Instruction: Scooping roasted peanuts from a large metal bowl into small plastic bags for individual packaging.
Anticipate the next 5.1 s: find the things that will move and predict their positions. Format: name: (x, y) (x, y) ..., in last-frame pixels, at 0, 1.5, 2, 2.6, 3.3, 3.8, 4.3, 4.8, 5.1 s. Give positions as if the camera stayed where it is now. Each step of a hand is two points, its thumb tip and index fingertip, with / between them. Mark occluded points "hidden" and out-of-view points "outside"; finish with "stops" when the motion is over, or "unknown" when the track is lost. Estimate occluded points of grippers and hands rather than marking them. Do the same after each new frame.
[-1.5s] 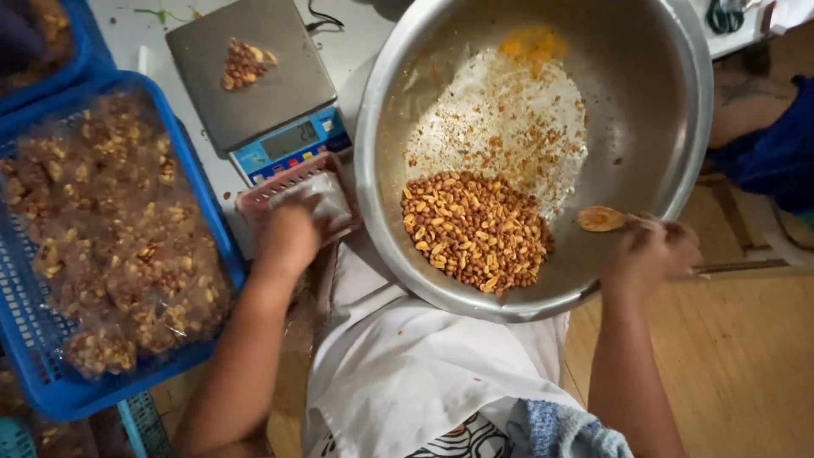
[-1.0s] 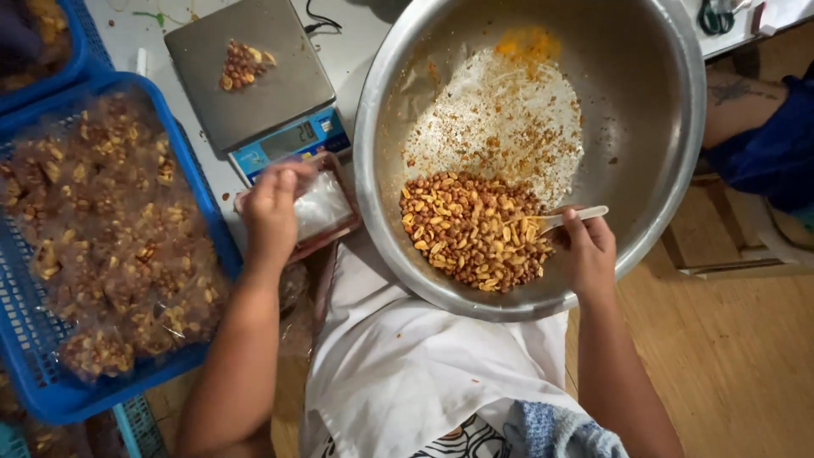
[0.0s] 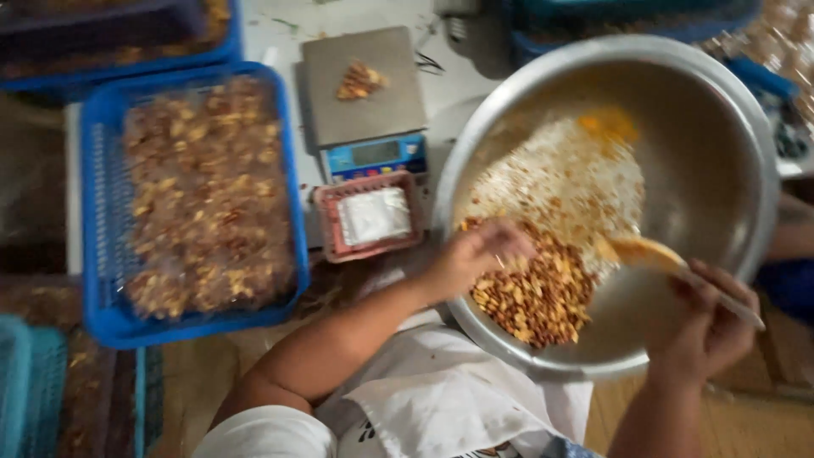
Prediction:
white plastic spoon: (674, 268) (643, 301) (582, 306) (590, 298) (601, 305) (611, 300) (603, 291) (583, 298) (562, 284)
small clear peanut bag: (361, 83) (509, 286) (441, 193) (351, 70) (351, 70) (354, 72) hidden hidden hidden
small clear peanut bag: (506, 249) (349, 106) (373, 124) (408, 150) (501, 284) hidden hidden hidden hidden
left hand: (512, 259)/(519, 245) (511, 256)/(537, 264) (382, 50)/(379, 54) (388, 132)/(394, 127) (516, 262)/(521, 260) (371, 108)/(373, 82) (239, 112)/(222, 108) (367, 236)/(381, 208) (377, 228)/(378, 207)
right hand: (711, 285)/(707, 273) (681, 308)/(670, 302) (610, 299)/(598, 297) (620, 293)/(606, 291) (635, 302)/(624, 302) (643, 297)/(632, 297) (636, 286)/(622, 283) (597, 309)/(588, 296) (580, 279)/(572, 291)

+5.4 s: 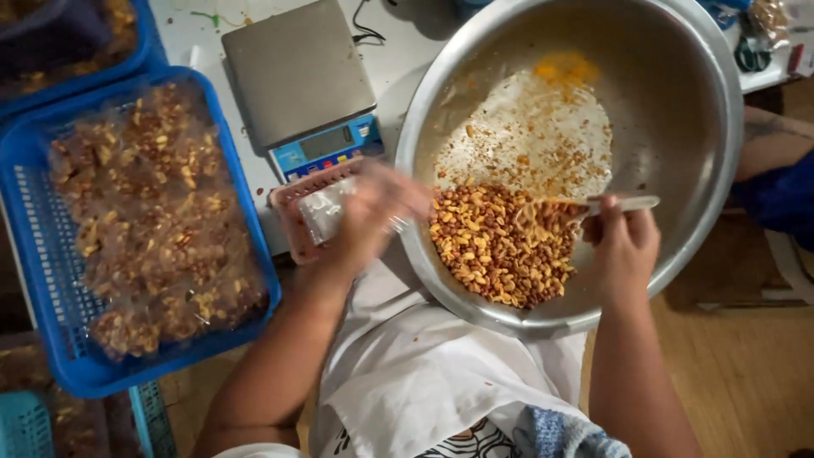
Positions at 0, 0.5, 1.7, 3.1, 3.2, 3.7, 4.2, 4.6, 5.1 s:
white plastic spoon: (582, 209) (628, 207) (556, 228) (638, 230) (635, 228) (627, 235) (625, 243) (553, 253) (550, 261)
small clear peanut bag: (392, 204) (510, 237) (301, 118) hidden hidden (451, 207) (470, 233) (404, 187) (278, 100)
small clear peanut bag: hidden hidden hidden (288, 74) (288, 74) (288, 74) (288, 74) (288, 74) (372, 105)
left hand: (399, 190)/(403, 185) (522, 259)/(526, 226) (333, 188)/(330, 184) (337, 133)/(310, 115) (318, 133)/(315, 134) (448, 200)/(443, 181) (473, 219)/(483, 209) (315, 127)/(320, 111) (385, 100)/(351, 51)
right hand: (610, 199)/(600, 207) (649, 224)/(642, 212) (586, 219)/(573, 220) (679, 235)/(669, 232) (674, 232)/(663, 228) (665, 238)/(659, 235) (663, 245)/(649, 241) (573, 251)/(566, 248) (573, 254)/(563, 252)

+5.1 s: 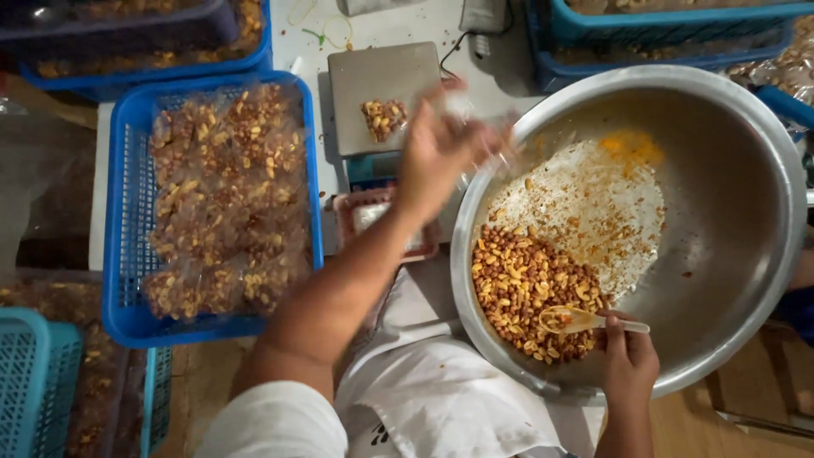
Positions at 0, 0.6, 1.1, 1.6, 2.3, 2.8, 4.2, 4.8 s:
white plastic spoon: (588, 321) (593, 324) (595, 322) (593, 324) (654, 307) (681, 305) (656, 305) (680, 314)
small clear peanut bag: (384, 118) (384, 118) (384, 118) (384, 118) (534, 248) (536, 300) (360, 119) (360, 119)
small clear peanut bag: (476, 137) (545, 270) (537, 293) (470, 209) (374, 89) (374, 89) (541, 308) (453, 184)
left hand: (485, 136)/(466, 89) (528, 247)/(533, 246) (540, 252)/(559, 261) (397, 66)/(399, 58) (533, 249)/(552, 238) (541, 298)/(552, 300) (538, 340)/(557, 294) (402, 136)/(403, 136)
right hand: (614, 319)/(602, 315) (620, 323)/(606, 318) (616, 322)/(603, 319) (618, 320)/(607, 317) (688, 311)/(672, 306) (721, 312)/(709, 303) (698, 308)/(681, 303) (719, 319)/(704, 312)

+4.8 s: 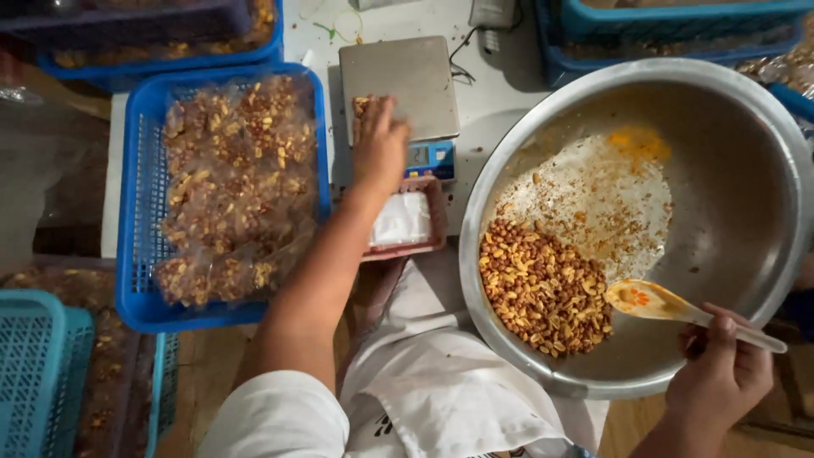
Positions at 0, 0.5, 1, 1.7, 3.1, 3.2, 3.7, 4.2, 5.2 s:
white plastic spoon: (684, 312) (653, 319) (644, 325) (672, 344) hidden (643, 328) (589, 295) (668, 277) (595, 318)
small clear peanut bag: (365, 112) (431, 179) (505, 253) (537, 295) hidden hidden hidden hidden hidden
small clear peanut bag: (459, 180) (386, 75) (392, 113) (392, 113) hidden hidden hidden hidden hidden
left hand: (409, 133)/(410, 133) (429, 98)/(394, 45) (514, 232)/(525, 225) (546, 275)/(569, 278) (268, 127)/(273, 108) (360, 171)/(364, 150) (405, 197)/(402, 206) (558, 300)/(557, 282) (424, 121)/(431, 114)
right hand: (724, 316)/(709, 309) (688, 329)/(668, 317) (680, 335)/(660, 322) (714, 351)/(697, 343) unknown

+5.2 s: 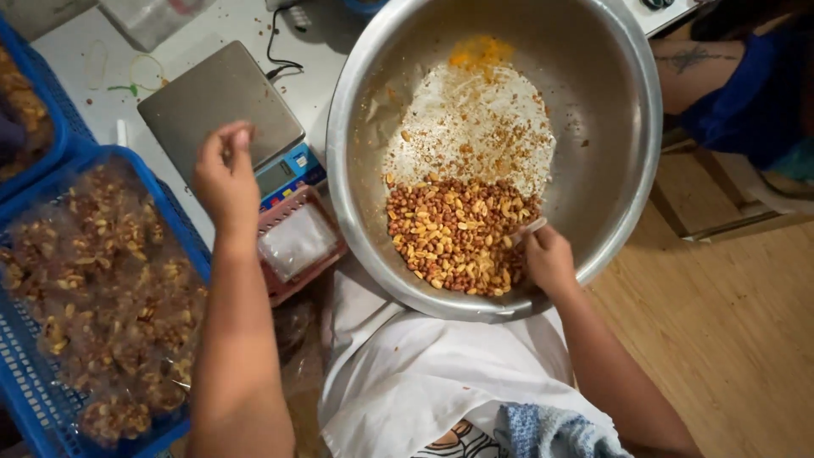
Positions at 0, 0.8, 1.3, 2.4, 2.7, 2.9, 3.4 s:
white plastic spoon: (521, 234) (512, 210) (515, 185) (542, 200) (498, 223) (529, 198) (559, 190)
small clear peanut bag: hidden (227, 163) (227, 163) (307, 183) (332, 190) (448, 253) (456, 238)
small clear peanut bag: hidden (275, 225) (443, 237) (216, 135) (203, 137) stops
left hand: (248, 144)/(250, 134) (273, 225)/(281, 217) (457, 250)/(452, 241) (240, 151)/(243, 148) (355, 206)/(335, 179) (450, 278)/(465, 234) (461, 265)/(463, 218)
right hand: (521, 232)/(523, 236) (535, 196)/(523, 198) (545, 182)/(532, 182) (565, 194)/(556, 192) (514, 209)/(512, 220) (553, 188)/(544, 188) (589, 192)/(581, 185)

